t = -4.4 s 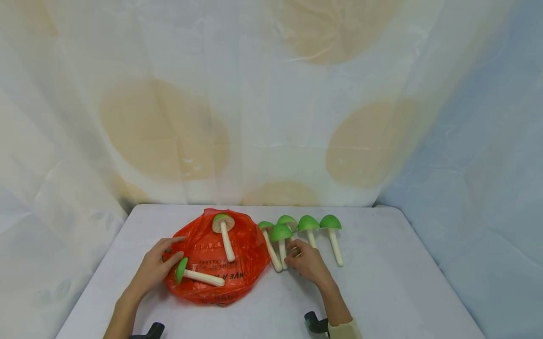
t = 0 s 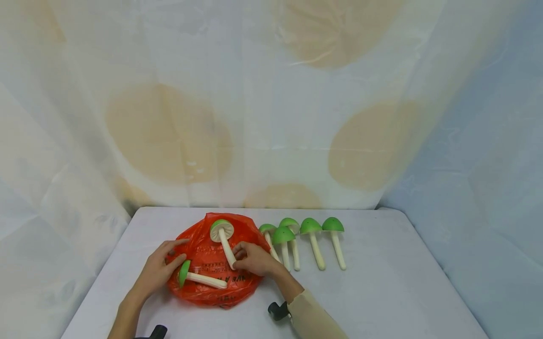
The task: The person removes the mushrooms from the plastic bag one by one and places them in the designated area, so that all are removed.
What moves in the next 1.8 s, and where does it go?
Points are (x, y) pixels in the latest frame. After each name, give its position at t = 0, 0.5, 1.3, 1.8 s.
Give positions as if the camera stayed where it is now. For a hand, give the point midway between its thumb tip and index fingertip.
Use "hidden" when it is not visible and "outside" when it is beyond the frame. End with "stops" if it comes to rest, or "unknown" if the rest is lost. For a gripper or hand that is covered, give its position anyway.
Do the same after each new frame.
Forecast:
green-capped toy mushroom: (224, 241) (222, 239) (227, 236) (235, 237)

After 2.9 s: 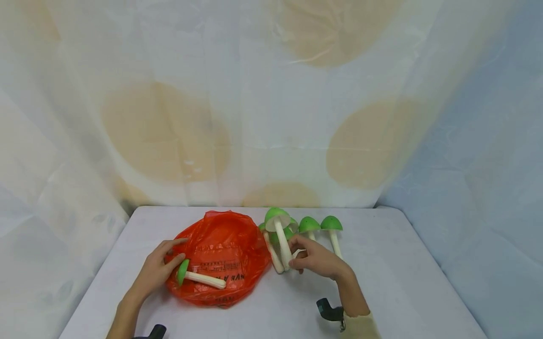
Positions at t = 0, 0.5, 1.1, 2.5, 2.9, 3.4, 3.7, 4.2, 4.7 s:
green-capped toy mushroom: (281, 234) (304, 239) (308, 248) (306, 254) stops
right hand: (289, 257) (309, 262) (313, 269) (311, 265) (314, 261) (284, 254) (254, 262) (222, 277) (218, 283)

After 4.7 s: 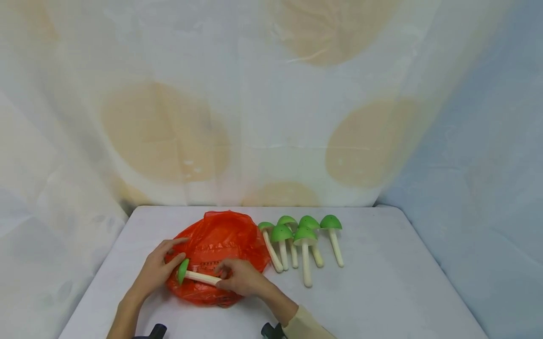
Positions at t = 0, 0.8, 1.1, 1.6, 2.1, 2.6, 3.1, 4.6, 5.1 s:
green-capped toy mushroom: (198, 277) (199, 276) (201, 273) (207, 264) (217, 249) (222, 243) (238, 234) (304, 218) (324, 221)
right hand: (218, 282) (216, 284) (220, 280) (229, 273) (236, 267) (242, 260) (256, 254) (301, 235) (320, 239)

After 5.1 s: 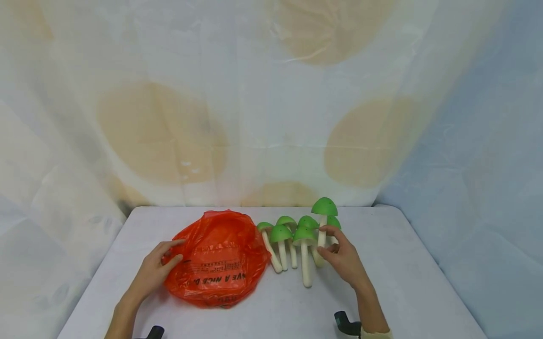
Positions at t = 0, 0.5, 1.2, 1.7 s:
green-capped toy mushroom: (323, 221) (333, 233) (329, 246) (329, 250)
right hand: (319, 239) (332, 247) (332, 260) (331, 262)

